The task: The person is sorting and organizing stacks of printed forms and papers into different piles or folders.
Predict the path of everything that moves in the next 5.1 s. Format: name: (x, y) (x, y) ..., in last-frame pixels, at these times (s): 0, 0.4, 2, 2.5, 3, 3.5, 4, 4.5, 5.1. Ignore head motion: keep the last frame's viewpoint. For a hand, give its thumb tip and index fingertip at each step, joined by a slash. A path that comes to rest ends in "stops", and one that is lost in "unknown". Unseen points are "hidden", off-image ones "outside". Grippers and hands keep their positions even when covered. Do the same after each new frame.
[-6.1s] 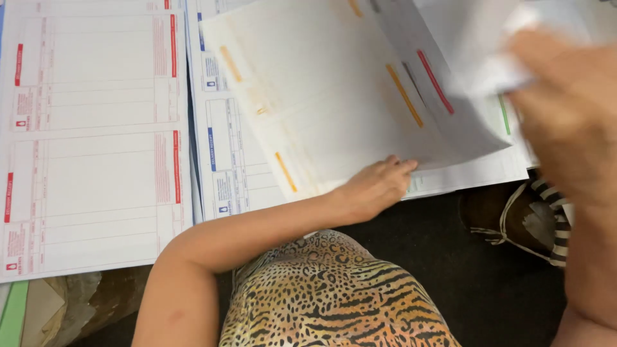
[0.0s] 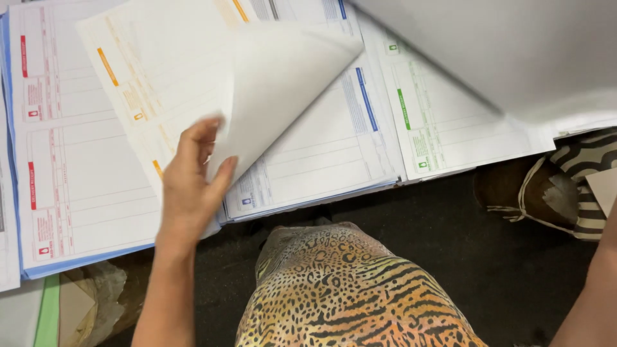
set of printed forms with orange top sheet: (212, 96) (311, 87) hidden hidden hidden hidden hidden hidden hidden
bundle of collated white forms: hidden hidden hidden (309, 120) (272, 71) (271, 63) (277, 39) (284, 43) (249, 47)
left hand: (243, 160)/(233, 134) (378, 171)/(387, 162) (75, 57)/(54, 28) (181, 96)/(184, 74) outside (65, 105)/outside (27, 32)/outside (15, 24)/outside (89, 80)/outside

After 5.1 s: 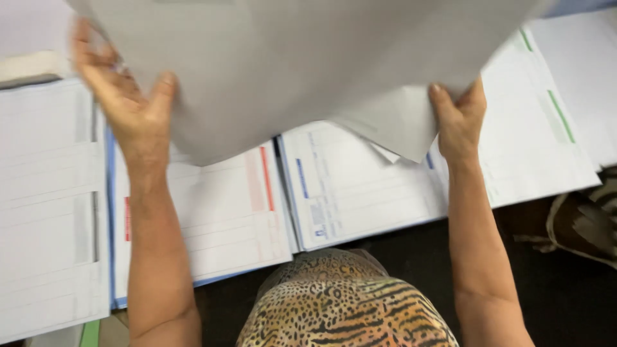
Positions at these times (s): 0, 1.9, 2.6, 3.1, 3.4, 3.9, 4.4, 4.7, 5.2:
bundle of collated white forms: (304, 63) hidden (553, 106) stops
left hand: (179, 95)/(93, 40) (324, 194)/(326, 171) (384, 183)/(397, 173) (390, 183)/(399, 173) (390, 185)/(398, 176) (395, 188)/(404, 179) (393, 191)/(403, 182) (395, 191)/(403, 180) (365, 204)/(373, 183)
right hand: (434, 84)/(450, 58) (574, 60)/(565, 54) (537, 119)/(534, 114) (501, 117)/(498, 111) (498, 114)/(498, 114) (488, 109)/(491, 121) (497, 108)/(495, 124) (515, 110)/(512, 108) (376, 187)/(383, 191)

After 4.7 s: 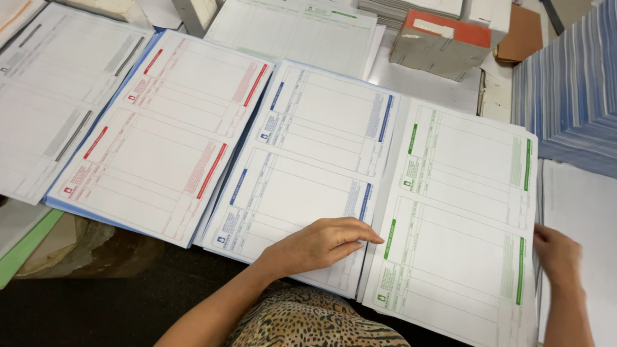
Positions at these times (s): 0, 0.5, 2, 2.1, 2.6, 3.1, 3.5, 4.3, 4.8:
set of printed forms with orange top sheet: hidden outside outside outside outside outside outside (116, 122) (193, 135)
set of printed forms with orange top sheet: hidden hidden hidden hidden hidden outside outside outside (4, 103)
left hand: (363, 249)/(377, 242) (328, 246)/(346, 230) outside outside outside outside outside outside (3, 184)/(14, 174)
right hand: (539, 235)/(538, 232) (355, 237)/(360, 244) (44, 116)/(35, 104) (16, 131)/outside outside outside outside (101, 153)/(106, 156) (158, 206)/(167, 201)

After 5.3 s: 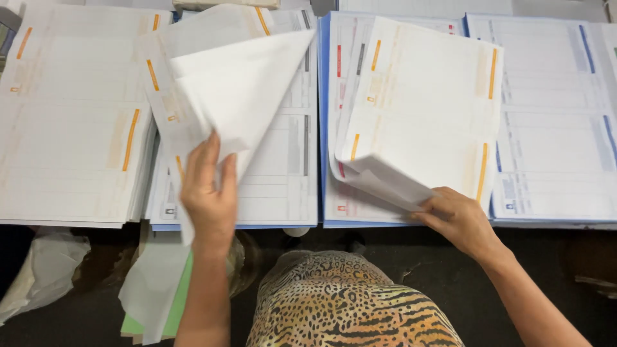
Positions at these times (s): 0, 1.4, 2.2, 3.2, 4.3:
set of printed forms with orange top sheet: (424, 116) (531, 107) outside outside hidden
set of printed forms with orange top sheet: (227, 106) (359, 75) (495, 87) (600, 90) hidden
left hand: (234, 155)/(215, 135) (335, 139)/(316, 114) (508, 184)/(503, 183) outside outside
right hand: (415, 216)/(420, 210) (580, 178)/(578, 168) outside outside unknown

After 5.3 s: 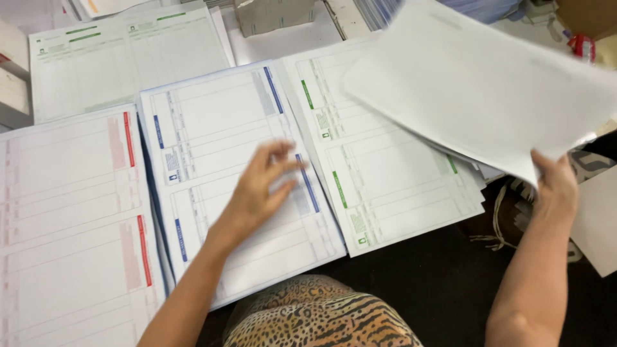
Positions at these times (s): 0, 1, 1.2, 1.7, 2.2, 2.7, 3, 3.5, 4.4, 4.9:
set of printed forms with orange top sheet: hidden hidden hidden outside outside outside outside outside (76, 212) (84, 229)
left hand: (299, 182)/(304, 164) (235, 268)/(242, 253) (129, 326)/(134, 306) outside outside outside outside outside outside outside

